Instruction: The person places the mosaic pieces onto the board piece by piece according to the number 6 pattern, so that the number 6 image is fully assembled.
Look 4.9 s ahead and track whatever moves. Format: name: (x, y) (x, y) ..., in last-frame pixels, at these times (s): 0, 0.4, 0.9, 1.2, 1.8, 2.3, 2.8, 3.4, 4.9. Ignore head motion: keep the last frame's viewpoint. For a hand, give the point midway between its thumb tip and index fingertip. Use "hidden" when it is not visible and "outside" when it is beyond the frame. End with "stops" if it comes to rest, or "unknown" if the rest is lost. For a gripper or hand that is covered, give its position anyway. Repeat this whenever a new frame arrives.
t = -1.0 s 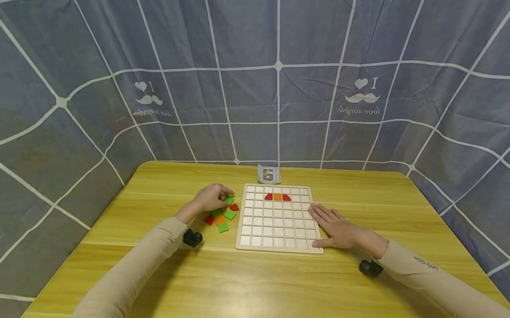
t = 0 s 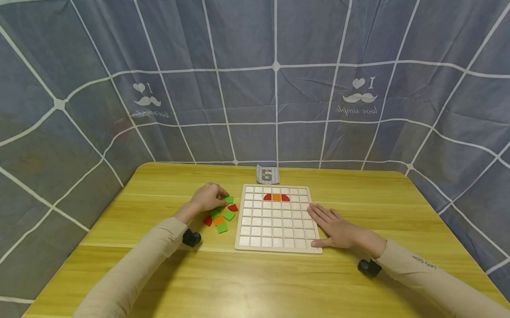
green square tile: (229, 200) (229, 199) (233, 196) (237, 197) (250, 199) (261, 202) (266, 203) stops
left hand: (225, 200) (225, 200) (229, 198) (235, 199) (248, 201) (258, 203) (264, 205) (265, 205) (236, 204)

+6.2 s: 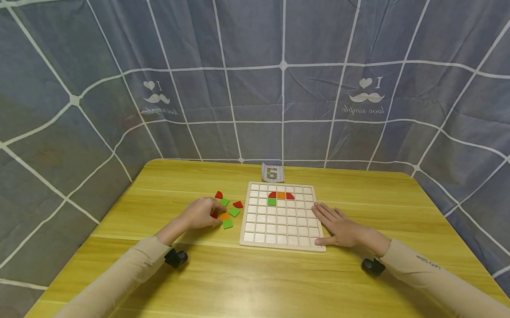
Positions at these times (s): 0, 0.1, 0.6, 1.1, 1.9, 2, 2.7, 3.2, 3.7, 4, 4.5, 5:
orange square tile: (224, 216) (224, 216) (225, 216) (227, 216) (234, 211) (237, 210) (259, 207) (268, 209) stops
left hand: (221, 217) (222, 217) (223, 218) (224, 218) (231, 212) (234, 212) (256, 209) (266, 210) (268, 211) (269, 211) (267, 210) (252, 205)

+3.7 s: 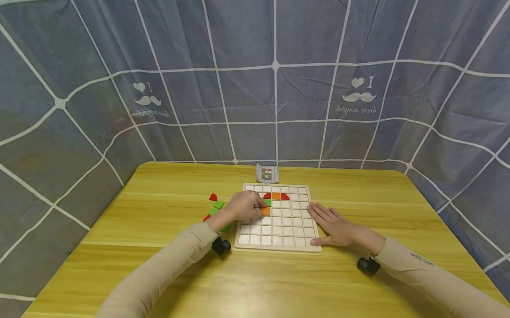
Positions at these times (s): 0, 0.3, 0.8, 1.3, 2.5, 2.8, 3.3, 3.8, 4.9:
green square tile: (218, 205) (218, 205) (218, 205) (218, 205) (218, 205) (221, 204) (222, 204) (222, 204) (234, 201)
left hand: (263, 212) (264, 212) (262, 211) (246, 207) (219, 204) (220, 204) (218, 204) (219, 205) (232, 202)

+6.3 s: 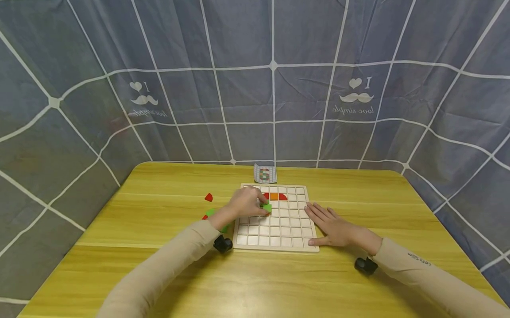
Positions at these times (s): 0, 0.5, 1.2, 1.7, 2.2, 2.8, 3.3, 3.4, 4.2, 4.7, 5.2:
left hand: (265, 210) (271, 213) (274, 214) (273, 214) (273, 214) (262, 205) (236, 198) (230, 198) (211, 197) stops

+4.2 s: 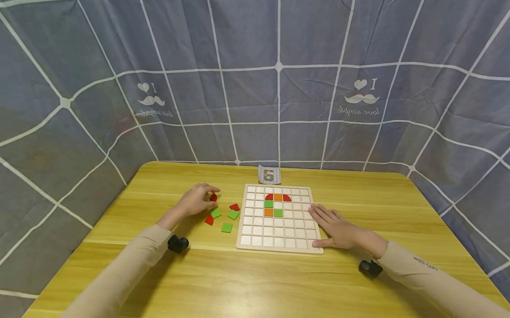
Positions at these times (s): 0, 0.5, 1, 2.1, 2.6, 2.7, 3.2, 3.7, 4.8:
red quarter-circle tile: (214, 198) (213, 198) (212, 199) (214, 199) (221, 200) (223, 201) (230, 201) (238, 201) (268, 207)
left hand: (215, 197) (214, 198) (212, 199) (210, 201) (217, 202) (219, 203) (227, 203) (235, 203) (265, 209)

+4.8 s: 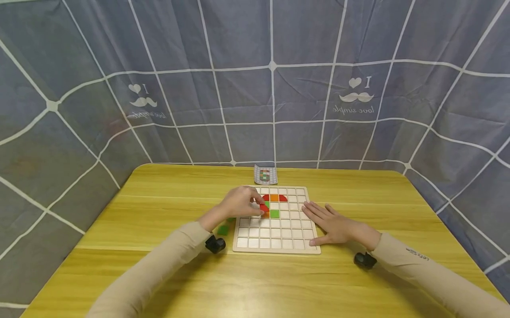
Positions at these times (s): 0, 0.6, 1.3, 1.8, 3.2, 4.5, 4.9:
red quarter-circle tile: (264, 208) (276, 211) (284, 213) stops
left hand: (261, 210) (273, 212) (282, 214) (283, 214) (282, 216) (240, 208) (232, 215)

